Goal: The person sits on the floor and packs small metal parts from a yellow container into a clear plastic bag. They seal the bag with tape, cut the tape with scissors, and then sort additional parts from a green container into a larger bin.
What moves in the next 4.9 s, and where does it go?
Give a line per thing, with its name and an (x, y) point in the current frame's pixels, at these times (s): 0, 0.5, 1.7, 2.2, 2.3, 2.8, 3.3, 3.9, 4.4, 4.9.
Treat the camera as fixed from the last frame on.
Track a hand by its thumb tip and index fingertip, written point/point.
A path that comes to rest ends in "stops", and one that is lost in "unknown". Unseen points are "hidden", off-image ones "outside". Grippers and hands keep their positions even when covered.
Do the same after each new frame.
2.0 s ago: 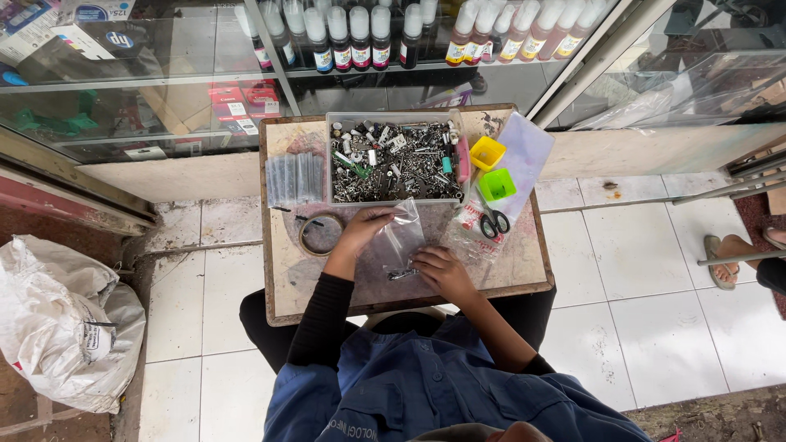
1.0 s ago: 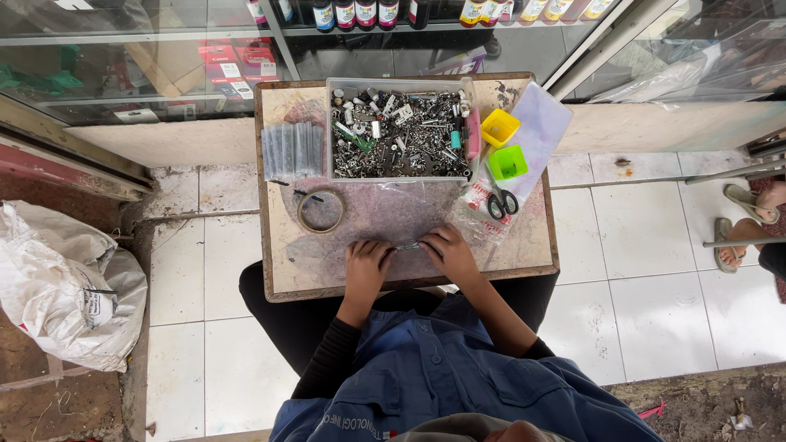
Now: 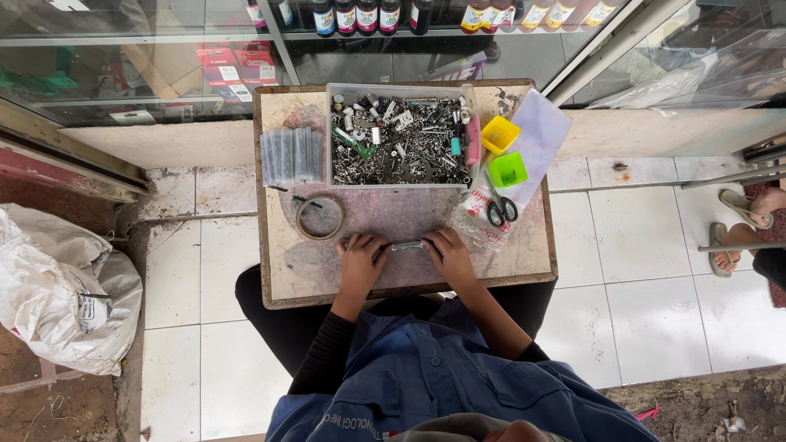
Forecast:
small clear plastic bag of metal parts: (405, 244) (407, 241) (404, 246) (408, 243) (409, 242) (405, 241) (403, 235) (400, 227) (398, 225) (392, 233)
left hand: (389, 246)/(388, 243) (397, 254)/(394, 235) (398, 253)/(396, 245) (394, 248)/(392, 239) (393, 247)/(390, 239) (390, 256)/(398, 247) (391, 241)/(394, 235) (386, 230)/(386, 226) (385, 235)/(390, 228) (380, 234)/(378, 232)
right hand: (424, 241)/(422, 238) (426, 235)/(426, 229) (409, 251)/(406, 243) (426, 241)/(421, 234) (426, 239)/(423, 235) (420, 247)/(414, 241) (413, 239)/(411, 233) (413, 222)/(414, 217) (413, 229)/(409, 223) (410, 229)/(407, 224)

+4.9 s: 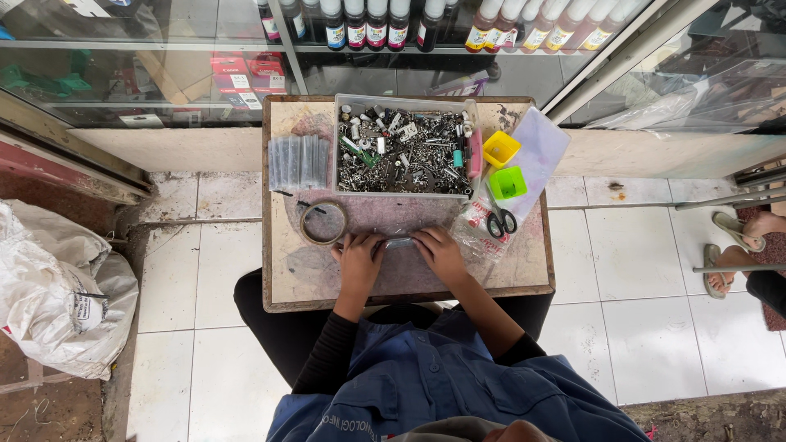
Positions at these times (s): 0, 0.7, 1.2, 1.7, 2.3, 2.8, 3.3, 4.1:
roll of clear tape: (323, 222) (323, 222) (322, 219) (402, 237) (399, 251) (395, 234) (395, 238) (417, 254)
left hand: (384, 243)/(383, 240) (387, 248)/(388, 244) (335, 237)/(331, 235) (395, 258)/(393, 252) (384, 266)/(389, 264) (350, 259)/(347, 241) (406, 272)/(400, 255) (409, 281)/(411, 273)
right hand: (414, 238)/(411, 234) (413, 239)/(413, 236) (429, 260)/(422, 252) (418, 242)/(409, 237) (418, 237)/(417, 210) (412, 247)/(417, 238) (413, 243)/(415, 229) (425, 240)/(420, 225)

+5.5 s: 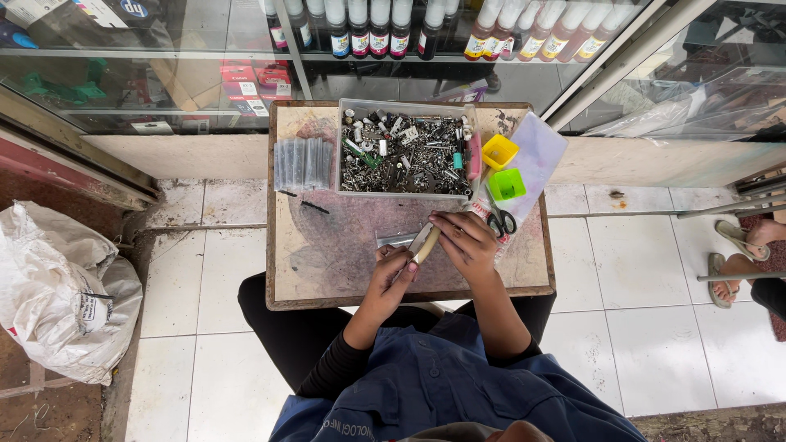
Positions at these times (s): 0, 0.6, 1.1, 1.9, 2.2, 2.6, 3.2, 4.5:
roll of clear tape: (424, 243) (422, 241) (409, 235) (393, 239) stops
left hand: (414, 263)/(412, 282) (414, 257)/(411, 277) (407, 252)/(404, 269) (408, 251)/(404, 270) (411, 255)/(405, 271) (409, 255)/(404, 269) (409, 255)/(404, 267) (412, 257)/(410, 267)
right hand: (436, 228)/(429, 220) (434, 226)/(426, 217) (431, 239)/(423, 226) (418, 246)/(412, 243) (419, 247)/(415, 245) (418, 247)/(416, 245) (417, 246)/(412, 243) (419, 253)/(415, 248)

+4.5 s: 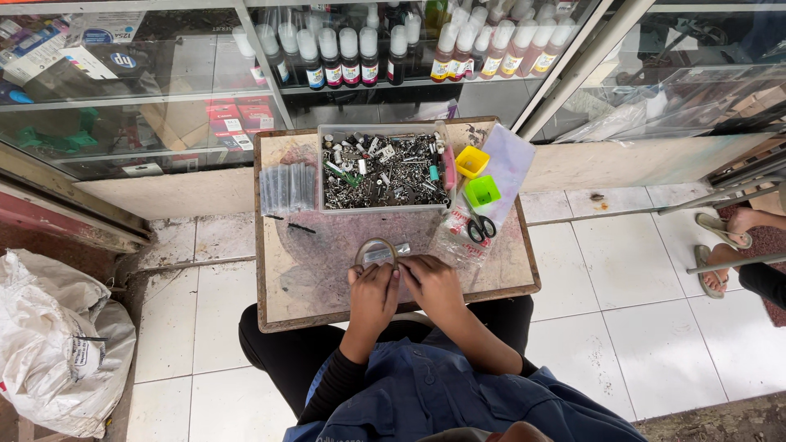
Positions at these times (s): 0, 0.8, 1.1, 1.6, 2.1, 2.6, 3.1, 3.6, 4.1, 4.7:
roll of clear tape: (376, 259) (384, 257) (390, 266) (389, 265) (394, 259) (399, 255) (396, 263) (406, 247) (405, 252) (400, 256)
left hand: (395, 270)/(395, 280) (382, 272)/(381, 292) (386, 276)/(385, 297) (383, 279)/(381, 292) (390, 269)/(383, 286) (394, 266)/(389, 285) (378, 260)/(383, 284) (381, 258)/(381, 249) (376, 259)/(376, 259) (374, 264)/(371, 266)
right hand: (402, 266)/(398, 262) (405, 252)/(399, 235) (397, 263)/(393, 248) (393, 265)/(393, 250) (397, 256)/(397, 242) (402, 253)/(402, 241) (396, 263)/(399, 251) (405, 265)/(405, 257) (397, 273)/(395, 266) (396, 273)/(394, 267)

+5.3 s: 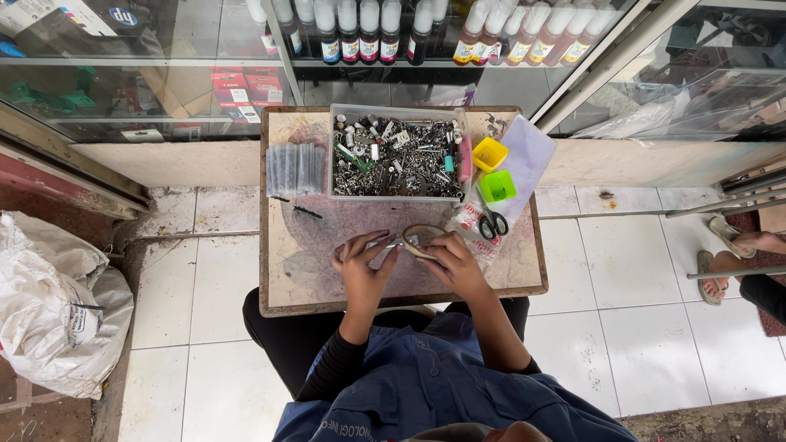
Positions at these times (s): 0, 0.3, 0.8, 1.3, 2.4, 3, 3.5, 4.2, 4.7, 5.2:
roll of clear tape: (425, 243) (421, 245) (412, 246) (409, 247) (411, 241) (385, 234) (368, 227) (365, 224) (366, 220) (382, 227)
black-handled scissors: (490, 219) (490, 219) (490, 219) (490, 219) (490, 219) (490, 219) (490, 219) (488, 222) (487, 224) (400, 276)
left hand: (398, 245)/(395, 239) (393, 247)/(394, 247) (385, 253)/(384, 254) (388, 258)/(388, 256) (390, 250)/(386, 254) (372, 251)/(368, 253) (369, 253)/(365, 259) (354, 246)/(352, 257) (353, 242)/(349, 254) (366, 248)/(365, 257)
right hand: (421, 258)/(422, 252) (413, 261)/(412, 254) (405, 264)/(407, 259) (411, 259)/(413, 255) (410, 252)/(413, 247) (392, 235)/(385, 234) (389, 234)/(375, 233) (459, 216)/(464, 200) (483, 240)/(490, 220) (403, 289)/(389, 277)

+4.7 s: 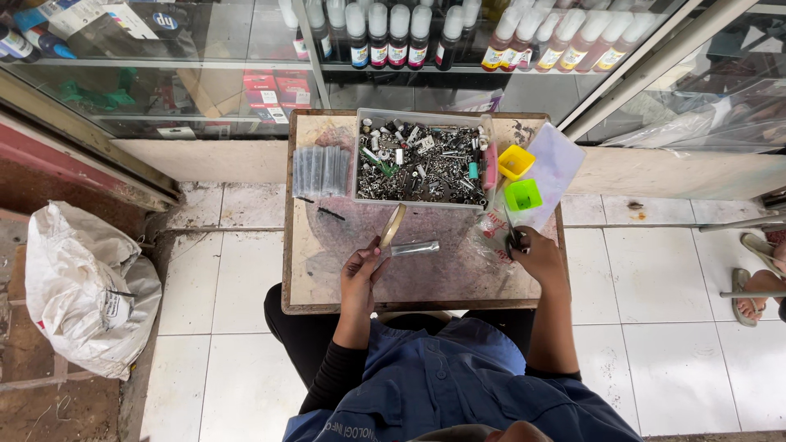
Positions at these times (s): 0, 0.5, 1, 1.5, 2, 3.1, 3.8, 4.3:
roll of clear tape: (392, 227) (407, 235) (422, 245) (420, 238) (452, 227) (452, 178) (448, 183) (448, 183)
black-handled scissors: (513, 236) (424, 286) (421, 276) (420, 277) (440, 254) (459, 208) (466, 182) (474, 177)
left hand: (378, 249)/(374, 260) (391, 255)/(389, 264) (397, 265)/(396, 271) (396, 263)/(395, 269) (388, 249)/(389, 255) (382, 250)/(386, 247) (387, 257)/(390, 247) (398, 262)/(402, 252)
right hand: (509, 251)/(516, 231) (426, 298)/(412, 285) (424, 280)/(411, 276) (416, 288)/(418, 287) (430, 267)/(427, 244) (461, 219)/(461, 183) (470, 187)/(470, 174) (416, 246)/(411, 242)

